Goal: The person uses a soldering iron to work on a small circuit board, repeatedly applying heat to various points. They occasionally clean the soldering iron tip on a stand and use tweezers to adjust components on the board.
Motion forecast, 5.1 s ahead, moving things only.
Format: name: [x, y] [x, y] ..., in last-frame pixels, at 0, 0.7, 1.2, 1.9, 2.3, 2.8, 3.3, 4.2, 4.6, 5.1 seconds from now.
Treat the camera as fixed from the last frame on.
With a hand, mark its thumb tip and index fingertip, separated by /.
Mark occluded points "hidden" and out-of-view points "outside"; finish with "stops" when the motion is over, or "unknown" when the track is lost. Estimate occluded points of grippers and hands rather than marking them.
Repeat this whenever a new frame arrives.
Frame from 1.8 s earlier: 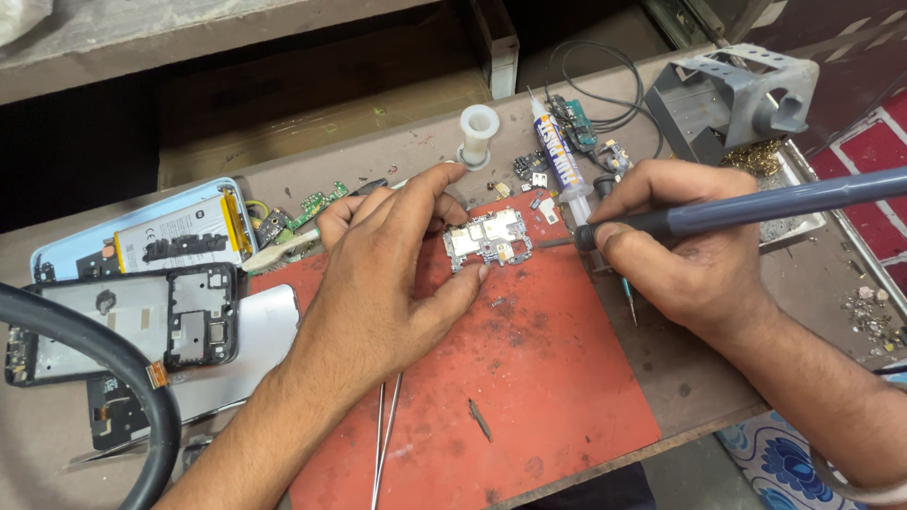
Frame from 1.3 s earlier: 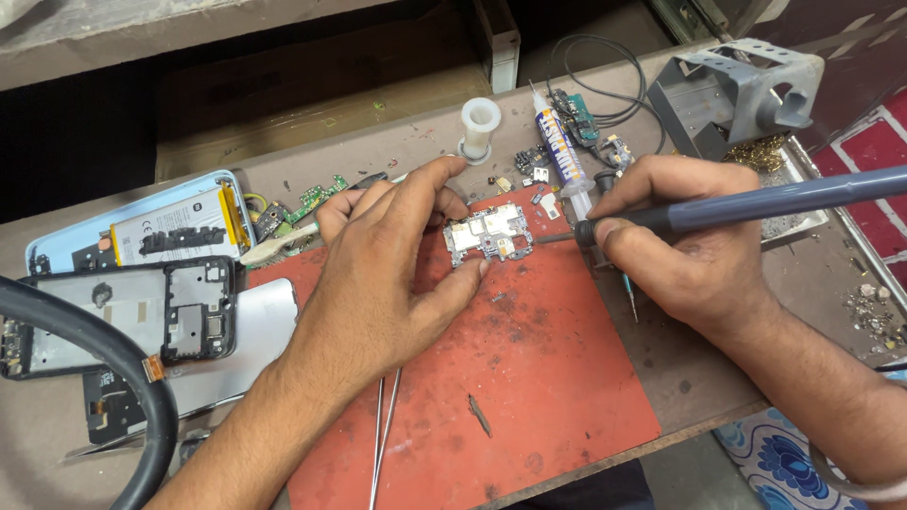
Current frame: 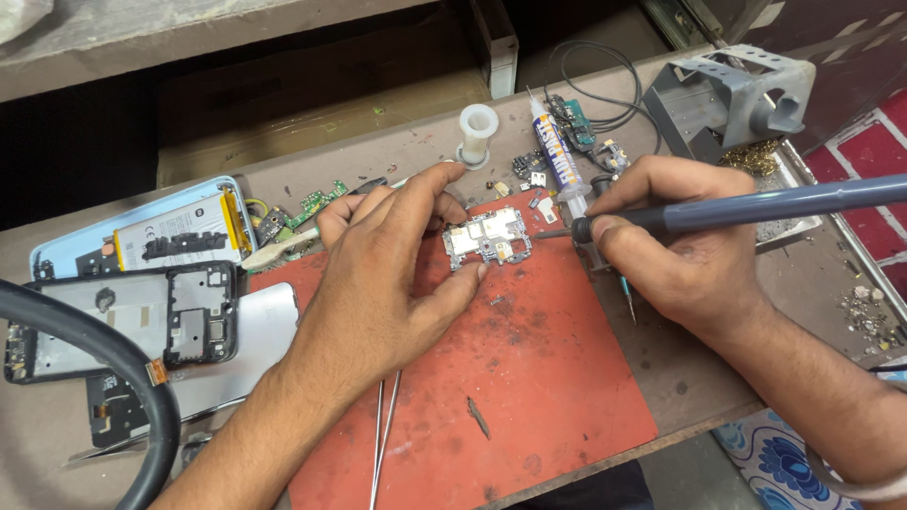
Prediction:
blue-handled soldering iron: [730, 210] [725, 206] [716, 207] stops
right hand: [607, 222]/[604, 222] [603, 207]/[599, 206] [592, 207]/[587, 201] [593, 211]/[585, 205] [601, 216]/[595, 211] stops

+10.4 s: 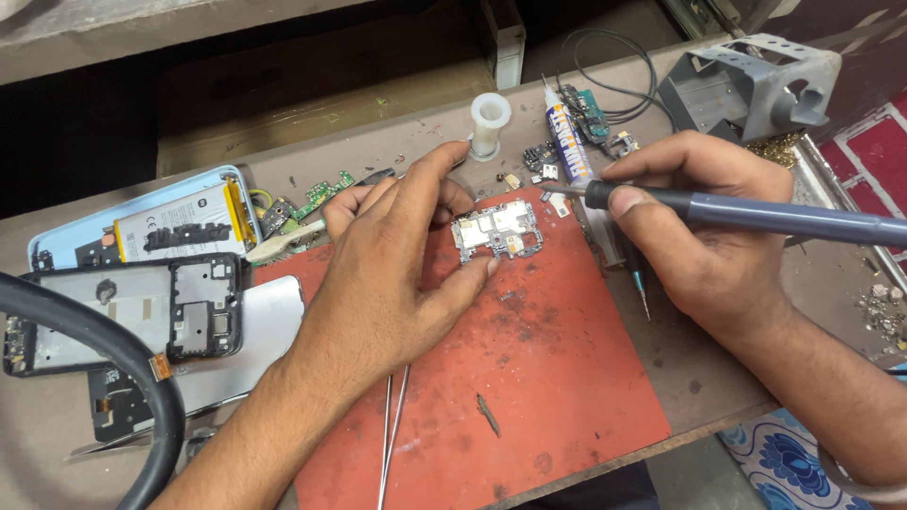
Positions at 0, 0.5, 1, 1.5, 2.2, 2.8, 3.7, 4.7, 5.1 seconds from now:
blue-handled soldering iron: [753, 215] [728, 253] [734, 250] [739, 238] [744, 184] [742, 182] [737, 192] stops
left hand: [486, 270]/[461, 151] [463, 278]/[448, 145] [463, 287]/[453, 221] [464, 276]/[455, 223] stops
right hand: [624, 194]/[616, 179] [599, 211]/[596, 175] [597, 215]/[597, 179] [600, 204]/[603, 173] [605, 213]/[605, 206] [608, 206]/[604, 203] [600, 212]/[599, 206] stops

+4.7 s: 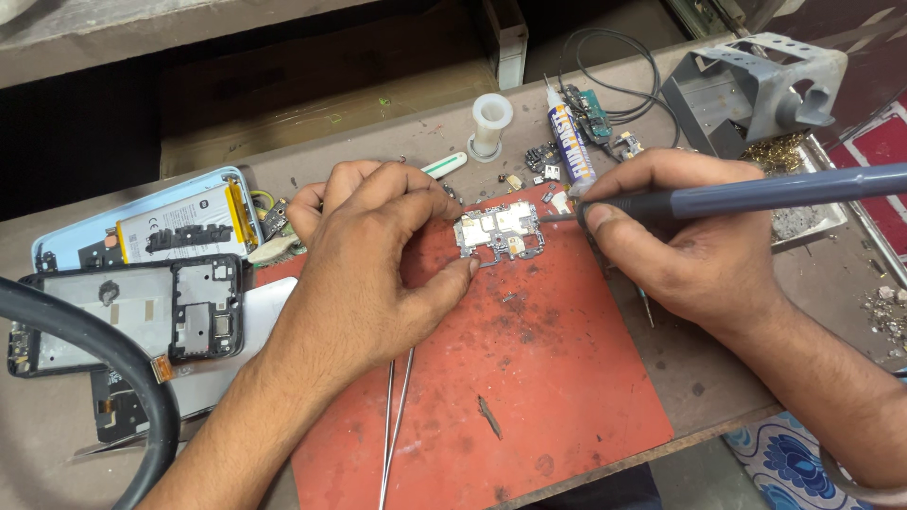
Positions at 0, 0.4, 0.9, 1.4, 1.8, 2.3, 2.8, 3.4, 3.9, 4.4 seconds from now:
blue-handled soldering iron: [737, 195] [737, 195] [739, 189] [767, 200] [760, 198] [754, 201] [751, 202] [743, 211] stops
small phone circuit board with silver shields: [499, 232] [498, 232] [498, 230] [494, 215] [476, 231] [477, 235] [475, 234] [486, 236] stops
left hand: [462, 275]/[453, 222] [462, 275]/[453, 222] [460, 273]/[451, 223] [456, 229]/[456, 229] [437, 209]/[432, 229] [435, 219]/[433, 231] [459, 270]/[444, 220] [468, 274]/[456, 221] stops
right hand: [600, 208]/[596, 200] [601, 209]/[597, 204] [604, 208]/[599, 200] [641, 172]/[636, 166] [638, 172]/[635, 161] [624, 177]/[620, 168] [622, 180]/[618, 166] [616, 208]/[608, 193] stops

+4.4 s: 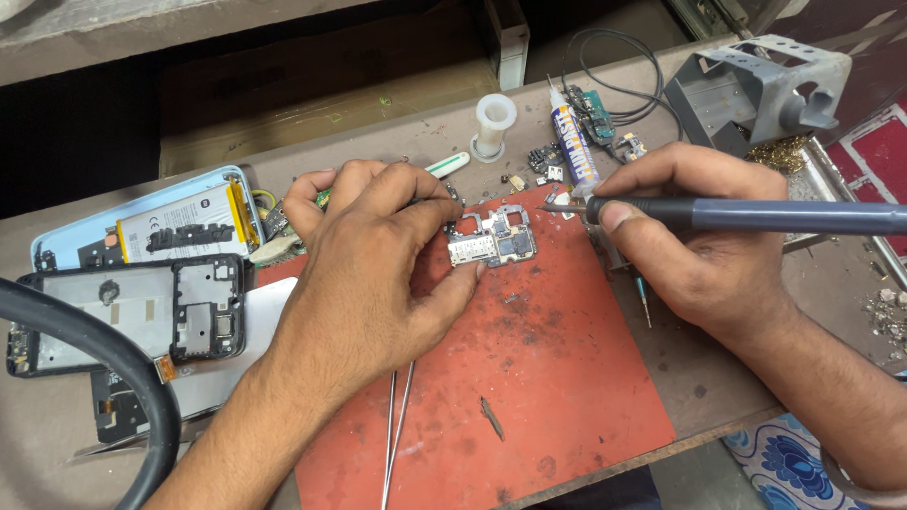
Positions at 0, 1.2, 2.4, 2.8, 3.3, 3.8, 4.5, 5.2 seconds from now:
blue-handled soldering iron: [748, 214] [683, 162] [681, 174] [679, 173] [678, 175] [675, 175] [679, 176] [672, 181]
left hand: [470, 274]/[457, 220] [471, 279]/[453, 231] [468, 287]/[453, 234] stops
right hand: [617, 211]/[612, 195] [547, 206]/[544, 193] [549, 220]/[544, 210] [547, 219]/[542, 207] [547, 223]/[543, 206] [549, 224]/[542, 207] [548, 224]/[544, 207] [547, 231]/[542, 209]

